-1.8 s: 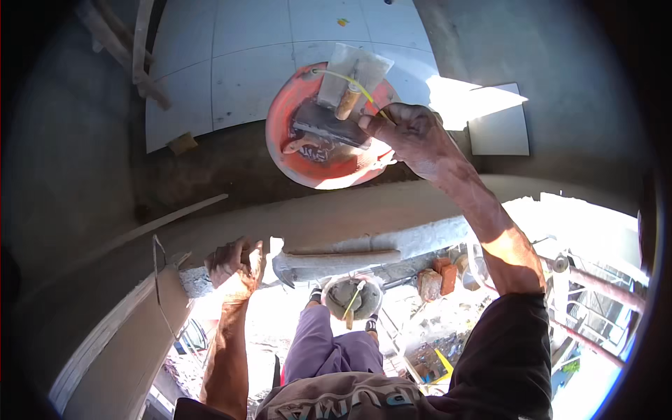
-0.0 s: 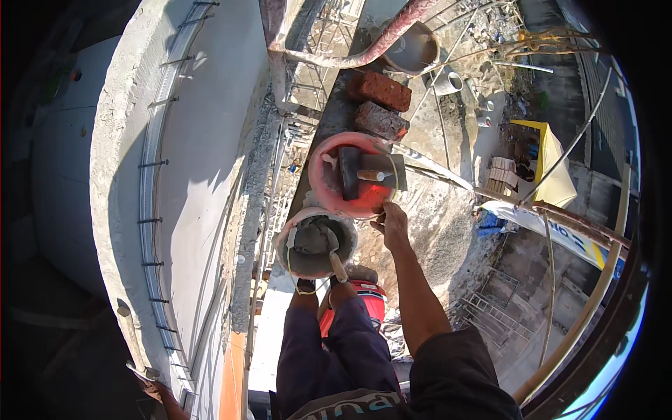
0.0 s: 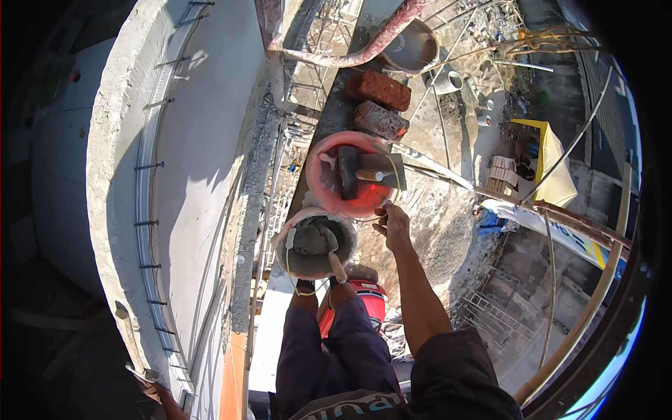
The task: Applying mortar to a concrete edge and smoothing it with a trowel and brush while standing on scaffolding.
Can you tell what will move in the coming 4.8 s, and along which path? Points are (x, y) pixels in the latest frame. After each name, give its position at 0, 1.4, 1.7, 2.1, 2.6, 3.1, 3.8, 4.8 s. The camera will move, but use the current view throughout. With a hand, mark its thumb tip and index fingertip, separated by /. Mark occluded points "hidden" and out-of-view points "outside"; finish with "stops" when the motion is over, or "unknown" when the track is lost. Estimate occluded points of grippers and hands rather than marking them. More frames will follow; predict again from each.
red plastic bucket with yellow handle: (351, 175) (366, 171) (329, 164) (343, 160) (359, 165) (351, 173) stops
wooden-handled paintbrush: hidden (349, 163) (318, 156) (333, 160) (349, 163) (343, 167) (339, 171) (190, 13)
metal pliers: hidden hidden (352, 155) (365, 190) hidden hidden hidden hidden
left hand: (178, 398)/(168, 395) (372, 166)/(366, 169) (352, 159)/(347, 161) (368, 156)/(363, 164) (398, 190)/(389, 184) (403, 220)/(390, 196) (112, 270)/(88, 250) (106, 176)/(103, 168)
right hand: (388, 202)/(380, 210) (361, 193)/(360, 193) (339, 178)/(354, 176) (360, 202)/(370, 199) (354, 209)/(362, 206) (380, 229)/(377, 225) (336, 185)/(336, 187) (186, 48)/(193, 45)

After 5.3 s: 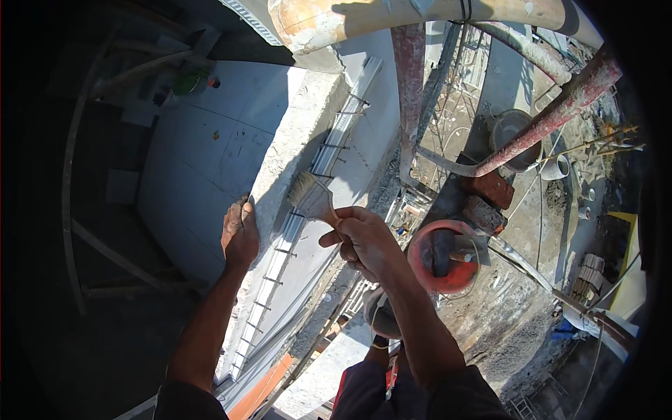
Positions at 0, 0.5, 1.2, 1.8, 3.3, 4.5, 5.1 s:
wooden-handled paintbrush: (315, 198) (323, 170) (354, 128) (252, 315) (279, 309) (243, 355) (276, 335)
left hand: (248, 205)/(249, 198) (250, 206)/(252, 198) (260, 203)/(260, 195) (257, 196)/(255, 186) (255, 193)/(251, 186) (265, 191)/(261, 181) (261, 186)/(257, 175)
right hand: (340, 223)/(331, 217) (335, 193)/(334, 191) (381, 131)/(371, 144) (271, 330)/(278, 319) (294, 332)/(297, 317) (253, 373)/(258, 365) (287, 353)/(288, 344)

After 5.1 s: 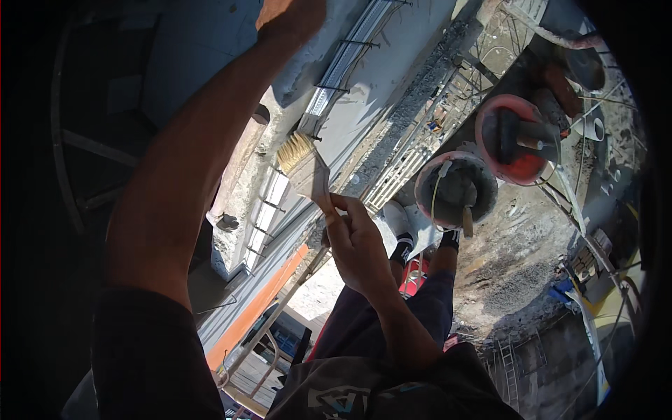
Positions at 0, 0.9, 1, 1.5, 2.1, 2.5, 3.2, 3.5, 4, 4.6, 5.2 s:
wooden-handled paintbrush: (309, 173) (473, 142) (445, 159) (242, 287) (257, 238) (233, 295) (234, 290) (249, 260) (476, 156) (474, 147) (472, 139)
pointed masonry trowel: (468, 206) (468, 206) (468, 206) (468, 206) (468, 206) (468, 206) (468, 206) (468, 206) (468, 206) (468, 206) (448, 197)
left hand: outside (261, 24)/(249, 12) (252, 7)/outside outside outside outside/(272, 3) outside/(272, 1) outside outside (227, 0)/(235, 6) outside/(232, 3)
right hand: (314, 224)/(312, 211) (472, 169)/(469, 167) (452, 197)/(447, 191) (256, 304)/(259, 297) (259, 287)/(261, 267) (250, 308)/(253, 305) (243, 298)/(249, 297) (278, 296)/(280, 284) (485, 177)/(484, 174) (478, 189)/(475, 189) (439, 211)/(448, 213)

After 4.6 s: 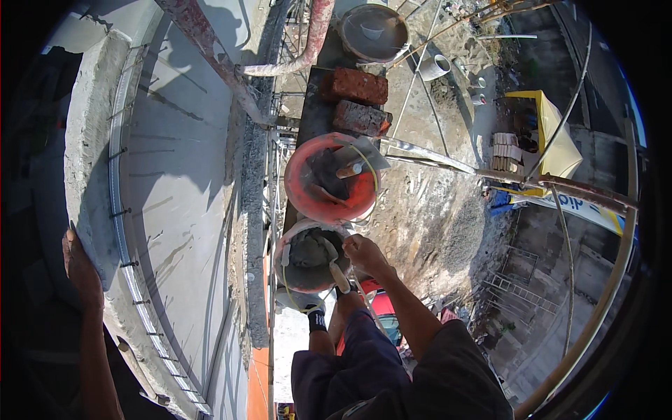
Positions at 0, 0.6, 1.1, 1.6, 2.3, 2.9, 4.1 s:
pointed masonry trowel: (334, 264) (332, 259) (340, 259) (311, 258) (326, 256) (317, 254) (319, 253)
right hand: (345, 246)/(346, 244) (331, 275)/(343, 269) (339, 276)/(344, 266) (312, 281)/(318, 272) (332, 274)/(336, 272) (325, 268)/(326, 269) (326, 270)/(328, 269)

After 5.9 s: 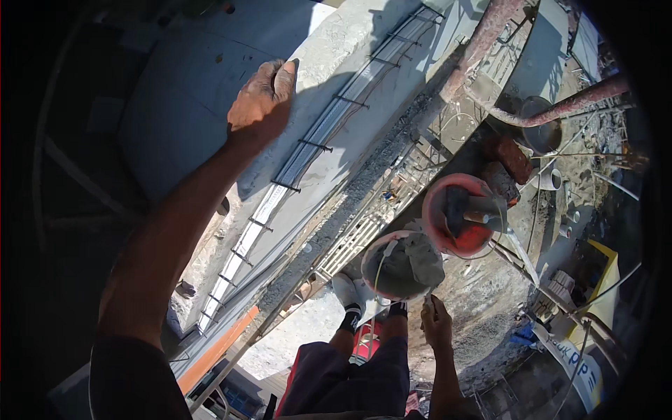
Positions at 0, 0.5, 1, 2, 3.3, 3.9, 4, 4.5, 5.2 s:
pointed masonry trowel: (424, 265) (367, 171) (360, 139) (351, 129) (301, 193) (290, 223) (287, 226) (277, 267) (417, 270)
left hand: (291, 66)/(278, 67) (297, 71)/(283, 69) (297, 74)/(285, 70) (278, 66)/(279, 68) (281, 63)/(281, 65) (283, 60)/(284, 58) (284, 60)/(285, 60) (288, 59)/(285, 57) (271, 50)/(264, 43)
right hand: (425, 309)/(429, 296) (441, 207)/(430, 175) (444, 161)/(417, 134) (437, 151)/(409, 122) (318, 248)/(312, 261) (276, 277)/(280, 270) (272, 284)/(276, 278) (264, 337)/(275, 320) (411, 290)/(419, 287)

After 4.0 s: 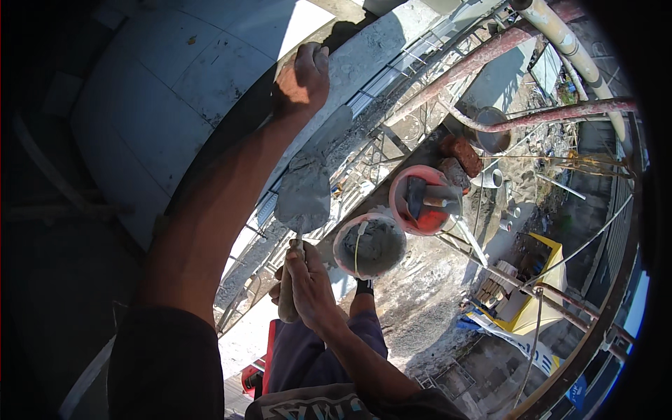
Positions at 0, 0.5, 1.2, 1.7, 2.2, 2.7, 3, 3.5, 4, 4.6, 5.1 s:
pointed masonry trowel: (303, 197) (289, 239) (382, 250) (352, 238) (403, 228) (394, 100) (394, 93) (426, 96) (368, 129) (308, 191) (397, 164)
left hand: (325, 50)/(316, 49) (327, 50)/(315, 47) (312, 38)/(295, 29) (293, 17)/(276, 8) (323, 52)/(301, 52) (323, 60)/(308, 60) (318, 59)/(305, 58) (317, 61)/(303, 59) (324, 58)/(308, 59) (324, 57)/(305, 58) (318, 58)/(302, 57)
right hand: (292, 253)/(288, 250) (284, 310)/(285, 295) (379, 268)/(384, 265) (359, 253)/(358, 259) (408, 273)/(414, 258) (452, 131)/(445, 110) (453, 120)/(443, 100) (441, 154)/(434, 155) (374, 174)/(362, 181) (301, 250)/(299, 247) (388, 243)/(401, 219)

